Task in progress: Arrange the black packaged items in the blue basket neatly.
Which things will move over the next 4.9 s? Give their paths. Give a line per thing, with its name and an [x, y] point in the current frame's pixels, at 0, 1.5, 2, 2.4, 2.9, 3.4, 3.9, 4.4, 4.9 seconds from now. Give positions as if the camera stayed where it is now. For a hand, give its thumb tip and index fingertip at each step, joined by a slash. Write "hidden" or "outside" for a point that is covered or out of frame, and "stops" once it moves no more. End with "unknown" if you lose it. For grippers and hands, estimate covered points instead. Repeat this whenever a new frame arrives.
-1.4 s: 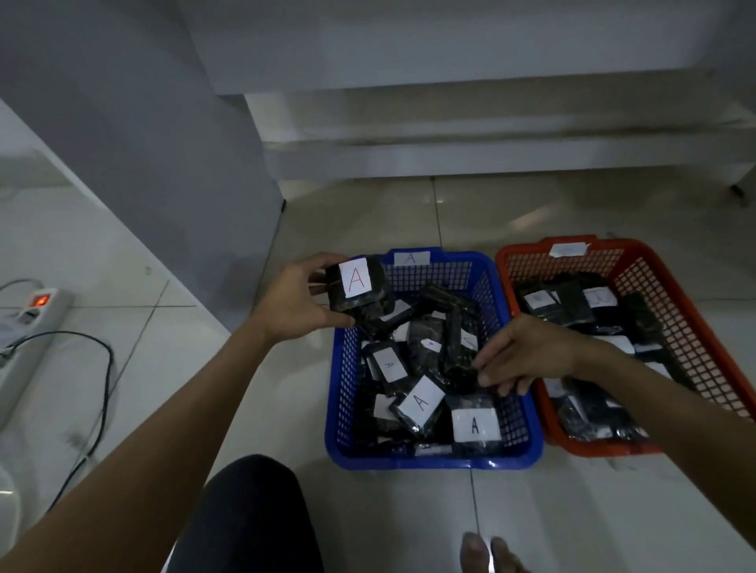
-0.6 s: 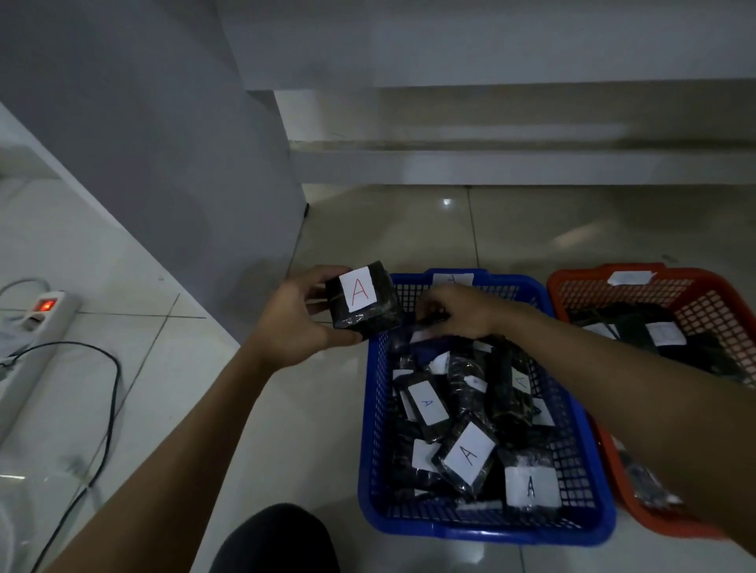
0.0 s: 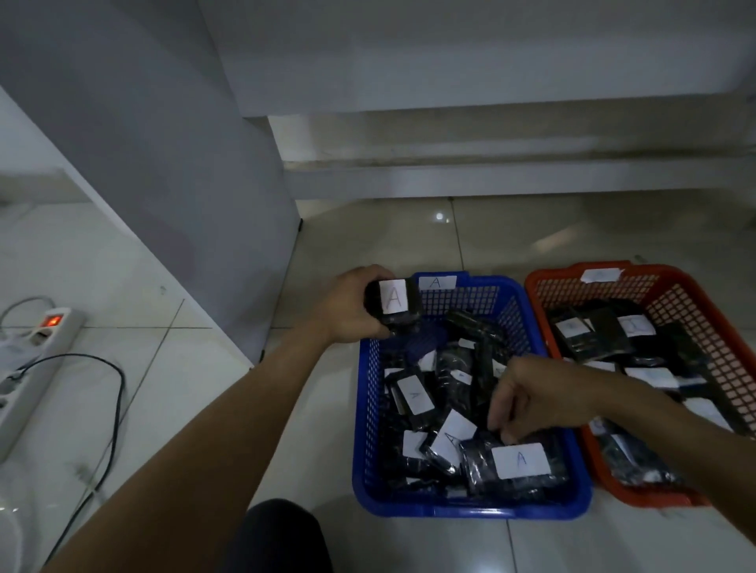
square black package with red A label: [395, 301] [402, 315] stops
long black package with wide white A label: [475, 326] [467, 320] [474, 288] [450, 418] [421, 471] [426, 487] stops
narrow black package with small square A label: [489, 372] [489, 372] [489, 372] [492, 372] [495, 372] [488, 349] [483, 335] [447, 312] [451, 323]
left hand: [389, 338]/[395, 289] [470, 384]/[448, 365] [467, 337]/[453, 313] [427, 428]/[434, 401] [419, 481]/[419, 426] [481, 348]/[474, 340] [429, 329]/[431, 316] [409, 330]/[404, 300] [410, 330]/[408, 302]
right hand: [504, 440]/[487, 430] [477, 332]/[471, 308] [491, 308]/[487, 284] [486, 451]/[476, 403] [511, 406]/[507, 378] [523, 339]/[502, 327] [499, 357]/[496, 330] [467, 327]/[463, 307] [494, 357]/[487, 346]

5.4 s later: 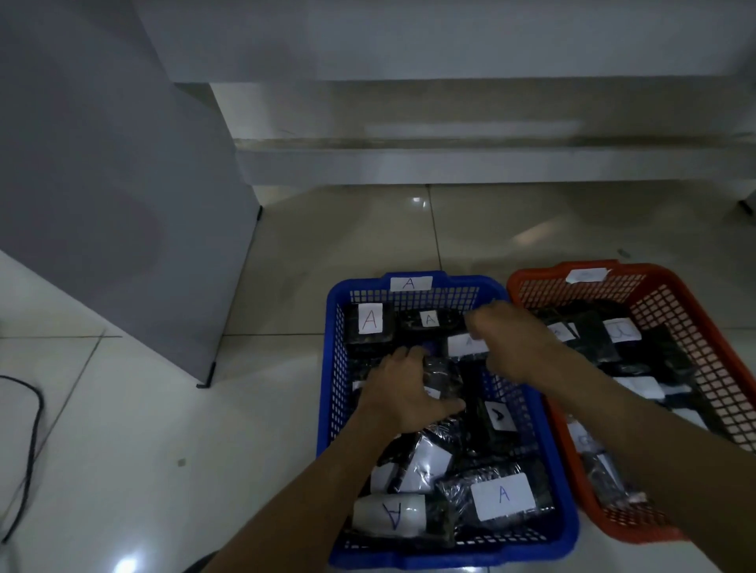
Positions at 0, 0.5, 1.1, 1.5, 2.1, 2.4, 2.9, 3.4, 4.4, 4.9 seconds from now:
small black package with white strip label: [464, 346] [453, 349] [434, 364] [439, 367] [442, 374] stops
shiny black package labelled IN PROGRESS: [438, 384] [438, 409] [433, 422] [433, 424] [434, 436] [421, 418] [382, 377] [334, 369] [303, 369] [293, 368]
slim black package with faint A label: hidden hidden hidden hidden hidden hidden [400, 407] [404, 392] [390, 434] [390, 431]
left hand: [466, 402]/[434, 362] [444, 415]/[434, 374] [434, 429]/[426, 379] [432, 437]/[428, 383] [408, 453]/[410, 424] [381, 417]/[379, 374] [349, 350]/[363, 371] [331, 363]/[333, 350] [298, 362]/[303, 355] [286, 363]/[294, 349]
right hand: [495, 351]/[479, 336] [471, 369]/[459, 344] [450, 376]/[439, 367] [459, 363]/[443, 348] [470, 425]/[447, 408] [465, 422]/[453, 377] [411, 380]/[396, 354] [413, 383]/[400, 364] [441, 442]/[462, 450] [365, 427]/[389, 417]

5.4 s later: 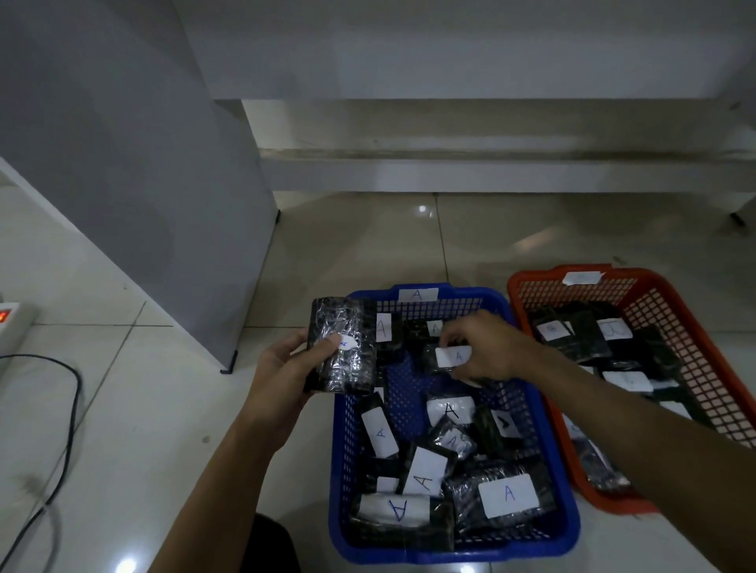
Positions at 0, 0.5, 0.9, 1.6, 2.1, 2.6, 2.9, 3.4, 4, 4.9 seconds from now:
shiny black package labelled IN PROGRESS: [344, 345] [330, 345] [328, 348] [337, 342] [339, 344] [359, 344] [367, 346] [341, 339] [343, 343] [324, 353]
tiny black package with white A label: hidden hidden [482, 367] [474, 327] [480, 327] [486, 338] [480, 329] [452, 339] [469, 323] [482, 345]
slim black package with small blue A label: [379, 432] [379, 432] [379, 432] [379, 432] [379, 432] [379, 432] [379, 432] [379, 432] [379, 432] [397, 415]
left hand: [336, 340]/[342, 331] [325, 341]/[330, 332] [322, 344]/[327, 334] [331, 339]/[337, 329] [334, 339]/[339, 329] [355, 339]/[359, 332] [363, 340]/[367, 331] [338, 335]/[343, 327] [339, 338]/[345, 328] [321, 352]/[318, 339]
right hand: [455, 379]/[445, 354] [455, 379]/[460, 331] [483, 385]/[489, 350] [473, 327]/[486, 316] [492, 319]/[475, 317] [485, 341]/[492, 337] [491, 330]/[483, 330] [462, 336]/[467, 342] [473, 337]/[479, 320] [388, 416]/[410, 388]

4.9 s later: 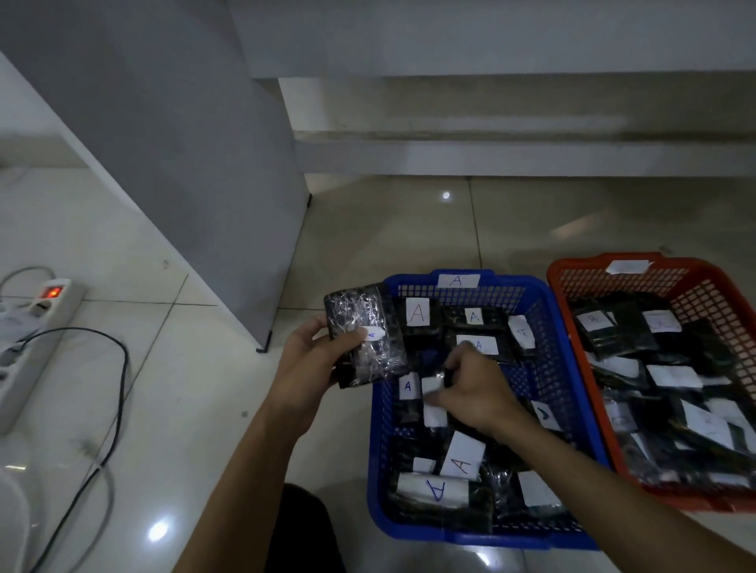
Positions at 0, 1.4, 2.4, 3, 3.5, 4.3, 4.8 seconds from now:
shiny black package labelled IN PROGRESS: [366, 334] [531, 400] [522, 407] stops
slim black package with small blue A label: [435, 399] hidden hidden [479, 370] [479, 370] [479, 370] [470, 364]
narrow black package with bold blue A label: [409, 393] hidden hidden hidden [503, 305] [481, 312] [482, 312]
left hand: [362, 333]/[358, 320] [484, 385]/[473, 385] [385, 370]/[394, 373] [388, 370]/[404, 380] [384, 372]/[398, 378] stops
right hand: [424, 399]/[446, 373] [531, 385]/[512, 371] [396, 386]/[422, 352] [399, 395]/[409, 380] [509, 306]/[506, 303] [485, 309]/[519, 307] [476, 348]/[485, 341]

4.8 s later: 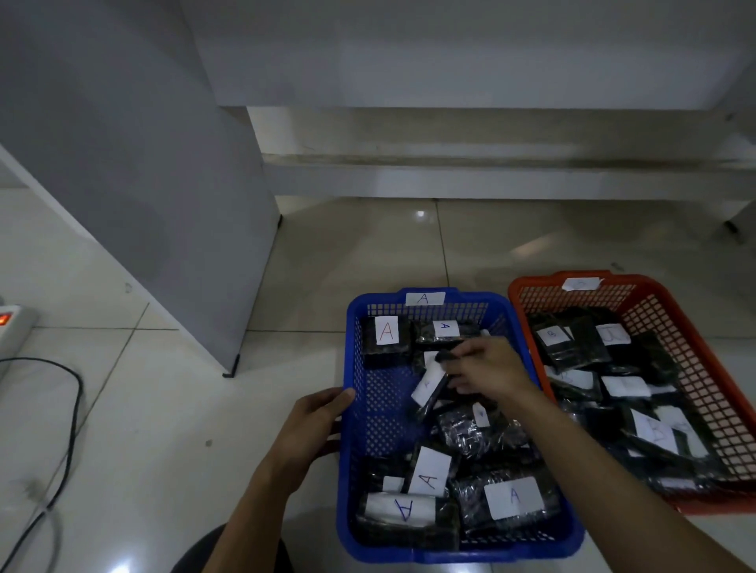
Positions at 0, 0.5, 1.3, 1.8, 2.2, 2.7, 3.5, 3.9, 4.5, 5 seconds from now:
shiny black package labelled IN PROGRESS: [478, 425] [478, 425] [478, 408] [424, 385] [406, 388] [394, 403] [390, 425] stops
slim black package with small blue A label: [430, 384] [451, 358] stops
black package with large white A label: [430, 471] [430, 471] [430, 471] [430, 471] [430, 471] [430, 471] [433, 465] [440, 424] [380, 383] [380, 385]
left hand: [351, 390]/[366, 396] [352, 389]/[367, 395] [413, 397]/[415, 362] [414, 368]/[412, 358] [364, 359]/[347, 342] [360, 376]/[356, 350] [448, 480]/[430, 454] [440, 408]/[435, 392] [349, 376]/[354, 351] [354, 375]/[352, 353]
right hand: [442, 366]/[451, 359] [467, 366]/[477, 353] [487, 418]/[475, 397] [445, 374]/[438, 342] [415, 409]/[417, 383] [405, 408]/[425, 420] [470, 455]/[468, 444] [449, 429]/[437, 410] [384, 382]/[396, 372] [389, 383]/[404, 385]

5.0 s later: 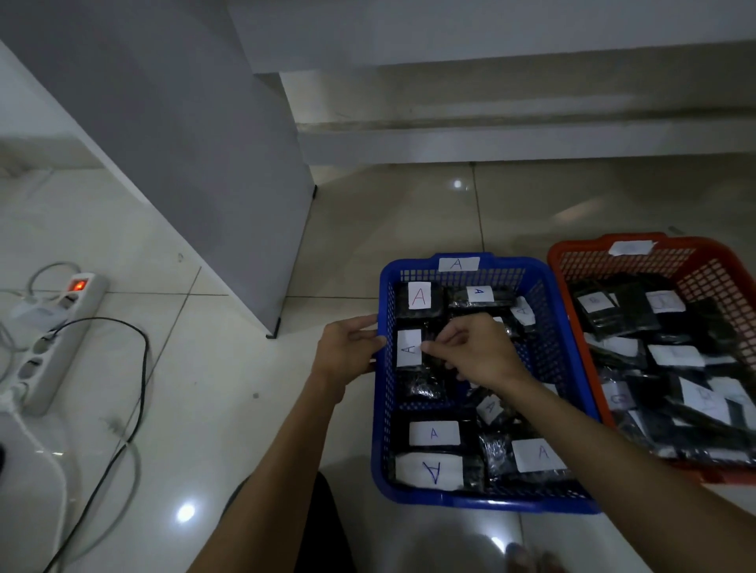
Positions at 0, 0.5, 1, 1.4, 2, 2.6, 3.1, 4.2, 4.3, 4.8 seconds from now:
long black package with wide white A label: [437, 473] [437, 473] [437, 473] [437, 473] [437, 473] [437, 473] [438, 383] [599, 310] [603, 297] [531, 286]
wide black package with blue A label: [435, 432] [434, 438] [490, 350] [484, 372] [437, 445] stops
small black package with black A label: [491, 377] [491, 377] [491, 377] [491, 377] [491, 377] [477, 369] hidden [475, 369] stops
right hand: [420, 346]/[435, 348] [442, 454]/[443, 415] [498, 338]/[491, 330] [494, 361]/[495, 351] [485, 350]/[488, 358] [479, 383]/[487, 358] [458, 396]/[429, 383] [577, 291]/[556, 298] [573, 284]/[571, 292] [506, 308]/[542, 274]

